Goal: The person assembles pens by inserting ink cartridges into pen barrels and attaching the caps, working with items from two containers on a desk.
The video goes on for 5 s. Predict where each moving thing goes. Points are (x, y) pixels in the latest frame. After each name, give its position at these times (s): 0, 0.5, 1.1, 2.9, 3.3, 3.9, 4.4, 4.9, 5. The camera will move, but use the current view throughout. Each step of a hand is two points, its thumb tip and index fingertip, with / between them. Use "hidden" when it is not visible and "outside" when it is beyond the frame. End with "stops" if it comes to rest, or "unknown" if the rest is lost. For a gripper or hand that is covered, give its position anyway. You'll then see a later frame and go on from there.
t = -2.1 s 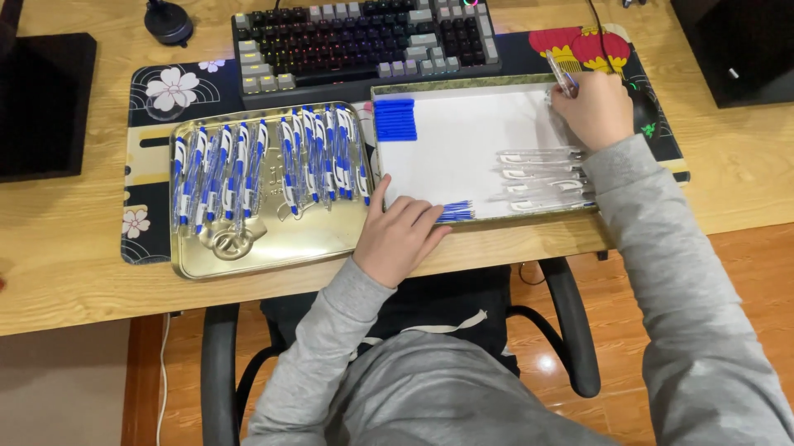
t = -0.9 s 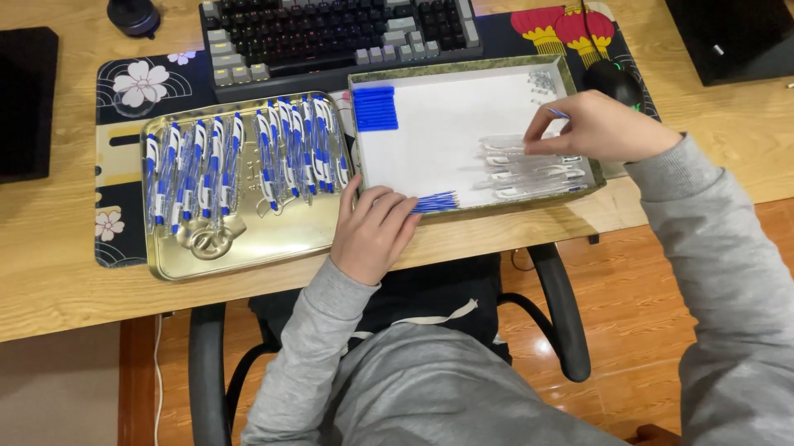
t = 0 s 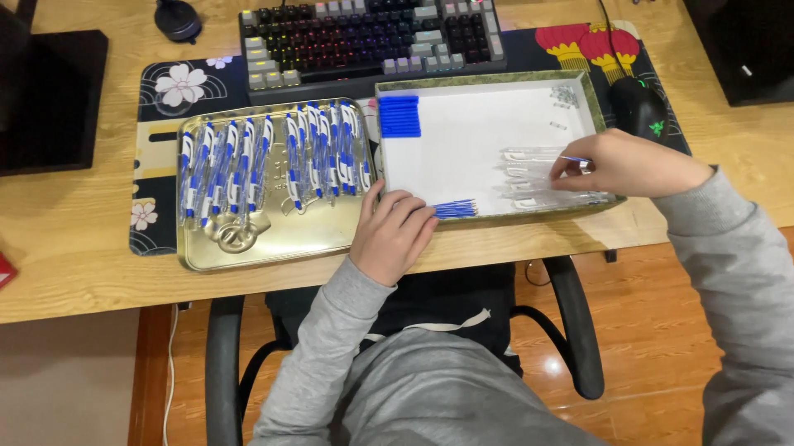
thin blue ink refill: (578, 161) (607, 144) (585, 165) hidden hidden (575, 246) (554, 254) (504, 267) (507, 263)
clear pen barrel with white clip: (558, 161) (567, 135) (547, 159) (554, 154) stops
clear pen barrel with white clip: (294, 162) (294, 162) (294, 162) (294, 162) (294, 162) (294, 155) (495, 259) (446, 252) (442, 248)
right hand: (558, 186)/(556, 185) (580, 149)/(558, 146) (560, 174)/(554, 159) unknown

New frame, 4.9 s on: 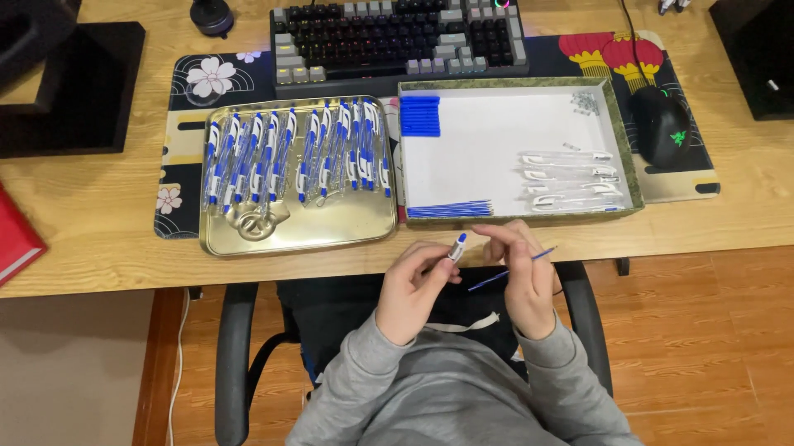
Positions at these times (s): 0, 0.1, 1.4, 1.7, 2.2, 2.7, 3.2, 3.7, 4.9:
thin blue ink refill: (511, 269) (513, 265) (489, 286) (499, 267) (532, 242) (535, 274) (481, 102) (434, 95) (474, 177)
clear pen barrel with white clip: (454, 253) (450, 249) (440, 256) (447, 266) (447, 268) (470, 266) (410, 241) (410, 245) (415, 195)
blue pen plunger: hidden hidden hidden hidden hidden (485, 257) (442, 115) (422, 103) (421, 100)
left hand: (444, 259)/(452, 250) (441, 256)/(448, 245) (432, 255)/(433, 244) (451, 269)/(445, 253) (456, 268)/(449, 253) (466, 273)/(469, 261) (410, 245)/(413, 237) (410, 246)/(411, 235) (383, 228)/(386, 213)
right hand: (523, 237)/(474, 238) (524, 240)/(475, 241) (459, 260)/(443, 260) (477, 255)/(459, 265) (526, 229)/(487, 246) (486, 248)/(481, 243) (456, 109)/(453, 102) (433, 108)/(438, 110) (417, 196)/(409, 178)

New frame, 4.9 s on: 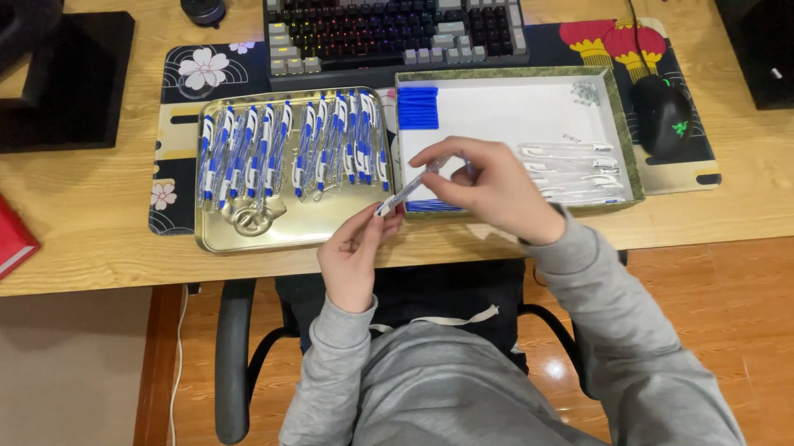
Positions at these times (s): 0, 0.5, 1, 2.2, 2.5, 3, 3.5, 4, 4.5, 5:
thin blue ink refill: (469, 170) (452, 147) (465, 82) (581, 60) (579, 80) (585, 79) (574, 112) (603, 81) (605, 139) (595, 145)
clear pen barrel with white clip: (409, 188) (404, 183) (421, 94) (575, 51) (580, 68) (585, 70) (570, 107) (593, 70) (578, 120) (587, 148)
thin blue ink refill: hidden hidden (389, 192) (450, 190) stops
left hand: (378, 222)/(380, 207) (380, 224)/(382, 208) (385, 225)/(388, 215) (435, 189)/(435, 188) (467, 218)/(454, 196) (458, 213)/(451, 192) stops
right hand: (412, 190)/(402, 171) (399, 175)/(393, 166) (413, 94)/(418, 105) (561, 77)/(574, 91) (583, 85)/(601, 96) (586, 83)/(610, 91) (566, 136)/(580, 140) (581, 83)/(608, 105) (585, 152)/(574, 140) (575, 168)/(578, 152)

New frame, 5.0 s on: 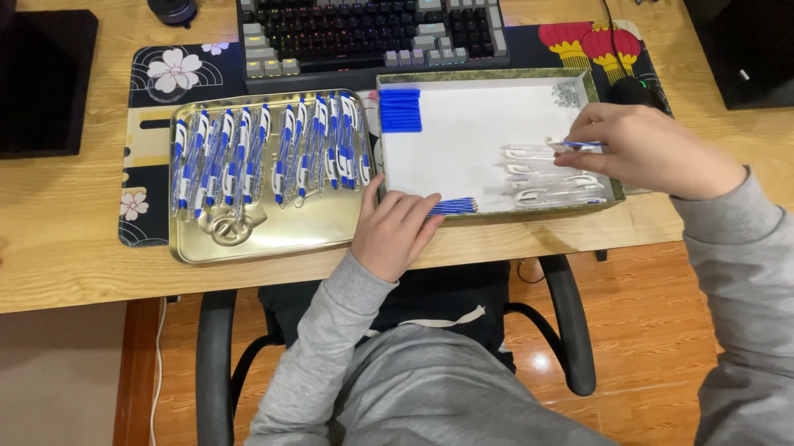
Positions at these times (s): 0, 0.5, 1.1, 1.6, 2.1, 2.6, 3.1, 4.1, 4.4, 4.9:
thin blue ink refill: (581, 145) (561, 163) (590, 143) (586, 151) (589, 197) (592, 250) (501, 310) (491, 272) (511, 253) (511, 270)
clear pen barrel with white clip: (573, 147) (551, 168) (549, 171) hidden hidden hidden hidden hidden hidden hidden
clear pen barrel with white clip: (284, 155) (284, 155) (284, 155) (284, 155) (288, 155) (346, 239) (438, 257) (454, 280) (450, 281) (469, 282)
left hand: (441, 214)/(437, 199) (449, 224)/(436, 201) (347, 183)/(341, 163) (287, 177)/(280, 168) (277, 197)/(263, 190) (343, 251)/(333, 248) (420, 259)/(415, 247) (441, 276)/(434, 264) (442, 273)/(434, 262) (458, 282)/(452, 268)
right hand: (562, 168)/(564, 151) (552, 186)/(547, 165) (569, 160)/(563, 152) (556, 163)/(546, 163) (581, 181)/(564, 178) (606, 232)/(541, 232) (461, 280)/(440, 268) (454, 277)/(443, 276) (502, 244)/(463, 238) (468, 267)/(462, 263)

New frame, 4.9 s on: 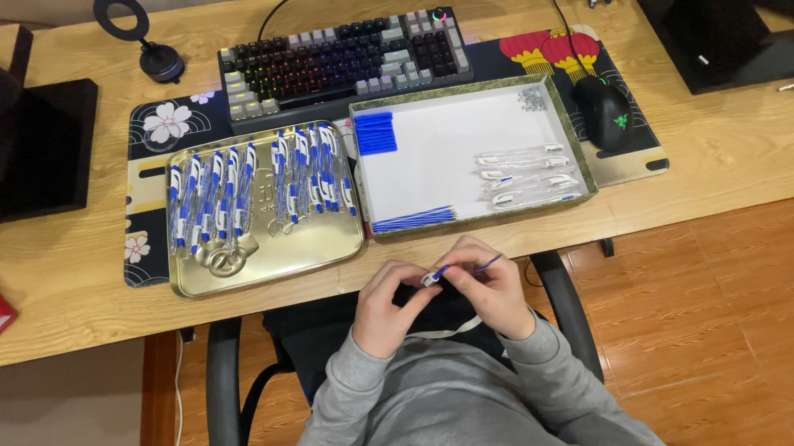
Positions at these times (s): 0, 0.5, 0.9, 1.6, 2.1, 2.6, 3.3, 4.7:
thin blue ink refill: (481, 268) (513, 255) (486, 266) (476, 267) (459, 266) (412, 121) (365, 105) (611, 72)
clear pen barrel with white clip: (429, 280) (431, 283) (409, 293) (410, 291) (396, 281) (359, 264) (344, 266) (358, 265)
blue pen plunger: (440, 271) (463, 267) (444, 277) (438, 281) (429, 259) (417, 122) (368, 116) (374, 115)
black computer mouse: (603, 113) (603, 113) (603, 113) (603, 113) (603, 113) (603, 113) (603, 113) (621, 90)
left hand: (438, 286)/(430, 273) (430, 287)/(436, 277) (434, 291)/(435, 285) (430, 290)/(431, 285) (408, 275)/(411, 269) (373, 255)/(382, 252) (372, 255)/(378, 249) (375, 256)/(383, 256)
right hand: (441, 269)/(435, 266) (476, 253)/(462, 254) (452, 265)/(439, 266) (444, 269)/(431, 270) (426, 257)/(420, 247) (413, 125)/(406, 102) (369, 112)/(382, 113) (606, 84)/(622, 63)

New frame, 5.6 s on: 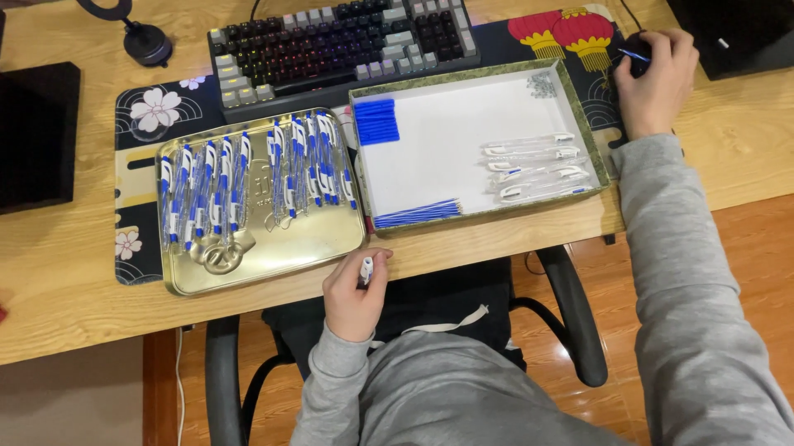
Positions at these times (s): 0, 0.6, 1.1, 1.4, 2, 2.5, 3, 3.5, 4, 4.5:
thin blue ink refill: (634, 55) (610, 73) (607, 76) (606, 76) (550, 142) (478, 225) (576, 122) (559, 137) (544, 58) (549, 81)
clear pen barrel with white clip: (366, 271) (361, 278) (379, 277) (375, 281) (413, 303) (427, 231) (530, 113) (535, 128) (544, 52) (531, 71)
thin blue ink refill: hidden hidden hidden hidden hidden hidden (421, 233) (441, 234) (410, 202) (419, 198)
black computer mouse: (643, 64) (620, 75) (617, 80) (616, 80) (614, 88) (614, 88) (614, 88) (614, 88) hidden hidden
left hand: (380, 256)/(386, 256) (379, 270)/(387, 255) (388, 273)/(404, 264) (388, 263)/(402, 258) (377, 270)/(394, 271) (395, 271)/(401, 257) (404, 272)/(411, 259) (399, 253)/(402, 248) (378, 204)/(375, 202) (419, 210)/(408, 189)
right hand: (621, 61)/(635, 40) (604, 71)/(616, 50) (600, 75)/(613, 54) (603, 69)/(612, 54) (535, 178)/(512, 170) (420, 238)/(424, 241) (486, 139)/(469, 137) (497, 131)/(501, 122) (548, 69)/(564, 71) (548, 100)/(537, 84)

